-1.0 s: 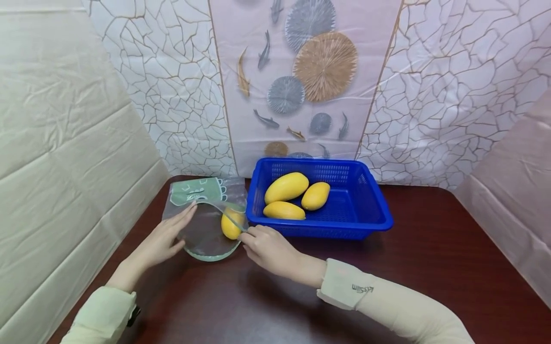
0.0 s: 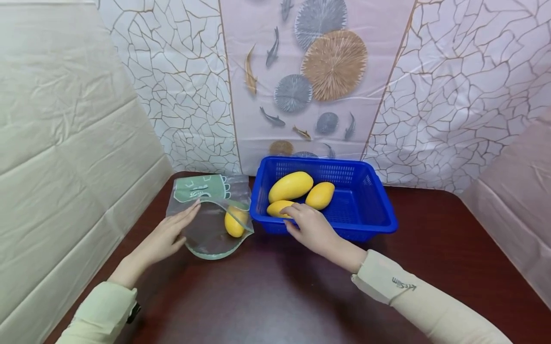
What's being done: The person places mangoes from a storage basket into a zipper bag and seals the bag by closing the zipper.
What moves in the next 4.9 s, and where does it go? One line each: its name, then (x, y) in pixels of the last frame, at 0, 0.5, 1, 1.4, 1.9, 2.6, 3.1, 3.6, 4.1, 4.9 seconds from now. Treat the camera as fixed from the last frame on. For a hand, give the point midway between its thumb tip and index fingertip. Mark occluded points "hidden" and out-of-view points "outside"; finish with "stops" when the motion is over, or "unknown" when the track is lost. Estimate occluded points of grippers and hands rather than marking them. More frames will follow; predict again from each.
left hand: (200, 221) (201, 221) (202, 219) (205, 218) (204, 219) (204, 219) (207, 219) stops
right hand: (288, 218) (299, 211) (302, 208) (304, 208) (297, 207) (293, 209) (291, 208) (291, 205) (289, 203) (292, 209)

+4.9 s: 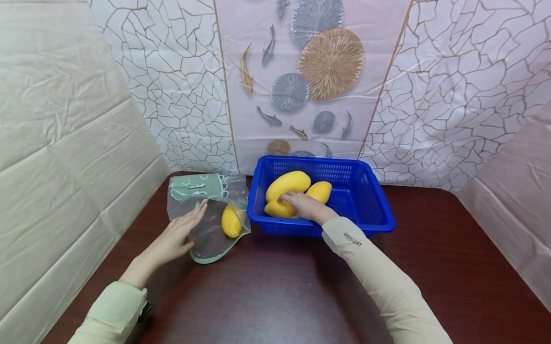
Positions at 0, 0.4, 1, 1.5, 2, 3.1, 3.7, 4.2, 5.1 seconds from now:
plump yellow mango: (282, 208) (283, 208) (284, 207) (286, 206) (290, 205) (290, 202) (292, 198) stops
right hand: (289, 209) (287, 208) (288, 206) (290, 204) (293, 203) (294, 201) (296, 195) stops

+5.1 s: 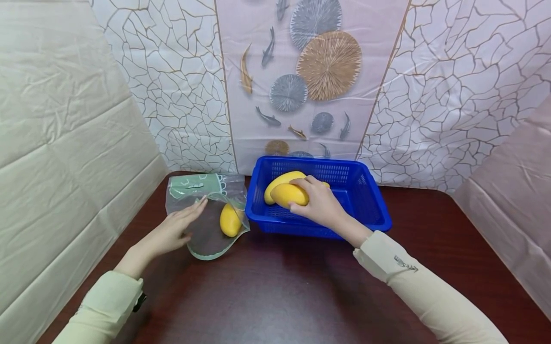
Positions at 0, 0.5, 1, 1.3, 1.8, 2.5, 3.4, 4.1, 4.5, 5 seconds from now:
plump yellow mango: (289, 196) (280, 204) (272, 210) (266, 215) (248, 230) (232, 242) (234, 244) stops
right hand: (294, 193) (285, 201) (277, 206) (272, 212) (254, 227) (236, 240) (236, 244) (237, 251) (237, 253) (236, 245)

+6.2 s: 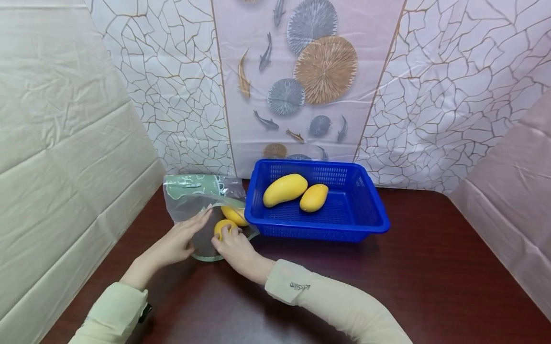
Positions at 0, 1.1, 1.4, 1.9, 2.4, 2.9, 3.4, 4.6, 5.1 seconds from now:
plump yellow mango: (226, 231) (219, 217) (218, 215) (216, 215) stops
left hand: (210, 227) (208, 227) (208, 226) (206, 224) (203, 224) stops
right hand: (227, 235) (217, 218) (217, 220) (217, 222) (219, 229) (224, 237) (225, 243) (247, 245) (253, 242)

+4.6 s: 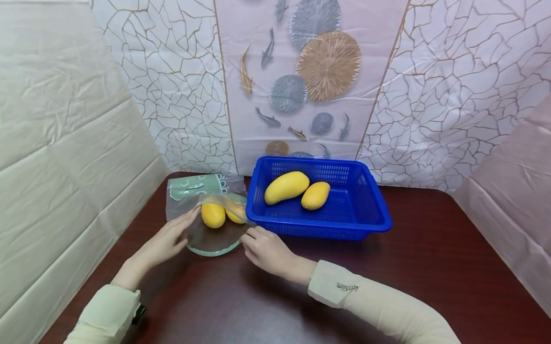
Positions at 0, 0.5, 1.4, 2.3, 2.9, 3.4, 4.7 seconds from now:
right hand: (248, 243) (254, 240) (276, 232) (301, 225) (310, 220) (310, 211) (312, 205)

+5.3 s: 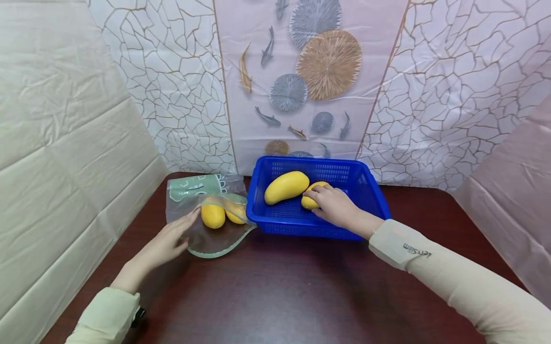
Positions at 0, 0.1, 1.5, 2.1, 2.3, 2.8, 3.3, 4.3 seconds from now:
small yellow mango: (316, 195) (316, 195) (316, 195) (316, 195) (316, 195) (313, 198) (313, 198) (318, 206)
right hand: (313, 202) (313, 201) (321, 193) (321, 194) (320, 195) (320, 196) (318, 195) (324, 209)

